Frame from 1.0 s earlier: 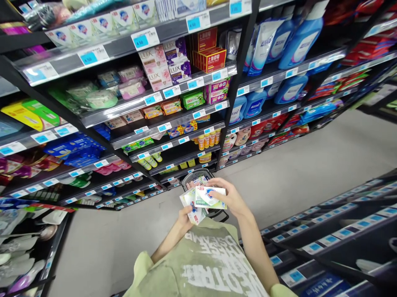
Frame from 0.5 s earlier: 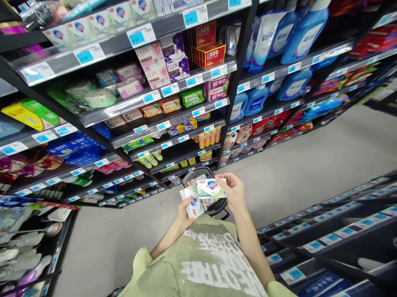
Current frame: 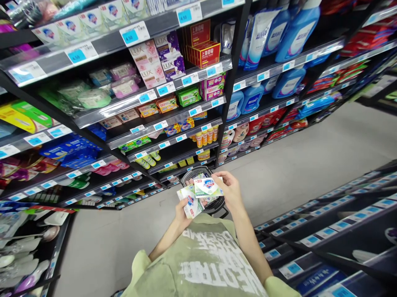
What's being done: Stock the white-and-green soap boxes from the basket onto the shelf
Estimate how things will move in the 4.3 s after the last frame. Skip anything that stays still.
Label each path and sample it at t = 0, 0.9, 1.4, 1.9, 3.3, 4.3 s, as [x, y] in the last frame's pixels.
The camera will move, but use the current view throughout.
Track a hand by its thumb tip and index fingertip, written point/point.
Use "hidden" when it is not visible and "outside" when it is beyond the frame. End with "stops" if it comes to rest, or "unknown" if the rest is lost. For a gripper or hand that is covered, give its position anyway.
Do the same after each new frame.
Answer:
white-and-green soap box: [208, 187] [207, 186] [233, 185] [243, 183] [216, 177] [206, 177]
white-and-green soap boxes: [190, 202] [189, 202] [195, 209] [196, 208] [196, 209] hidden
left hand: [188, 200]/[195, 189] [187, 200]/[194, 190] [196, 214]/[207, 200] [194, 212]/[206, 195] [194, 213]/[208, 198] unknown
right hand: [213, 177]/[215, 177] [214, 175]/[212, 176] [222, 172]/[211, 174] [226, 175]/[222, 169] [217, 171]/[206, 175] [209, 179]/[207, 175]

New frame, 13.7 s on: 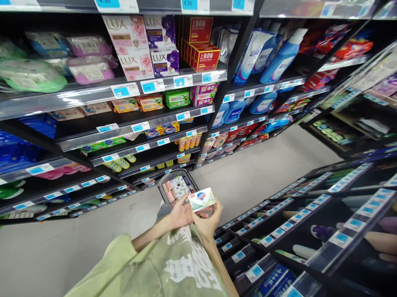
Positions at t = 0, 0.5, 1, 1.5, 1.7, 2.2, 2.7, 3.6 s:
white-and-green soap box: [202, 199] [203, 198] [207, 198] [205, 196] [205, 195] [202, 194] [200, 195] [188, 193]
left hand: [190, 192]/[208, 199] [191, 191]/[208, 198] [197, 198]/[198, 186] [195, 195]/[196, 185] [194, 193]/[195, 184] [192, 192]/[193, 185] [190, 191]/[192, 185] [179, 188]/[192, 186]
right hand: [194, 207]/[215, 197] [194, 205]/[215, 196] [214, 203]/[202, 194] [214, 197]/[199, 197] [213, 197]/[199, 196] [209, 197]/[197, 198] [211, 197]/[196, 197] [186, 205]/[198, 193]

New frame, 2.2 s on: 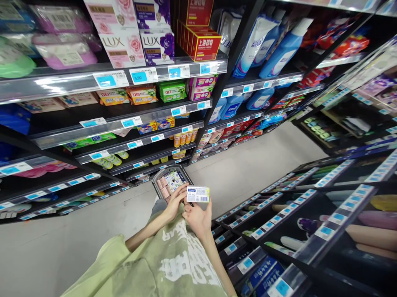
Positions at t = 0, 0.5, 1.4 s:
white-and-green soap box: [198, 194] [196, 194] [183, 193]
left hand: [188, 192]/[189, 184] [186, 191]/[187, 184] [174, 188]/[188, 185]
right hand: [205, 197]/[193, 197] [206, 196]/[192, 197] [181, 205]/[193, 193]

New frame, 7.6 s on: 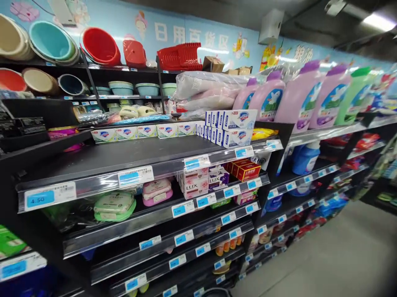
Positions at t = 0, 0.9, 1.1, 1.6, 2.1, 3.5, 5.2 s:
black shopping basket: [216, 294] [216, 294] [216, 294] [216, 294] outside outside outside

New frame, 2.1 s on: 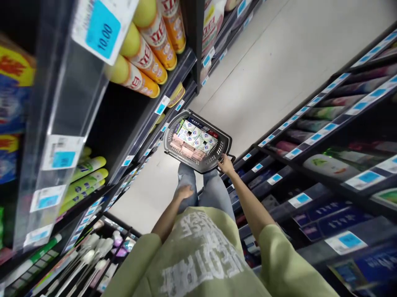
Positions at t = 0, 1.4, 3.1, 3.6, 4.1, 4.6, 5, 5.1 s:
right hand: [218, 161]/[220, 153] [186, 151]/[181, 150] unknown

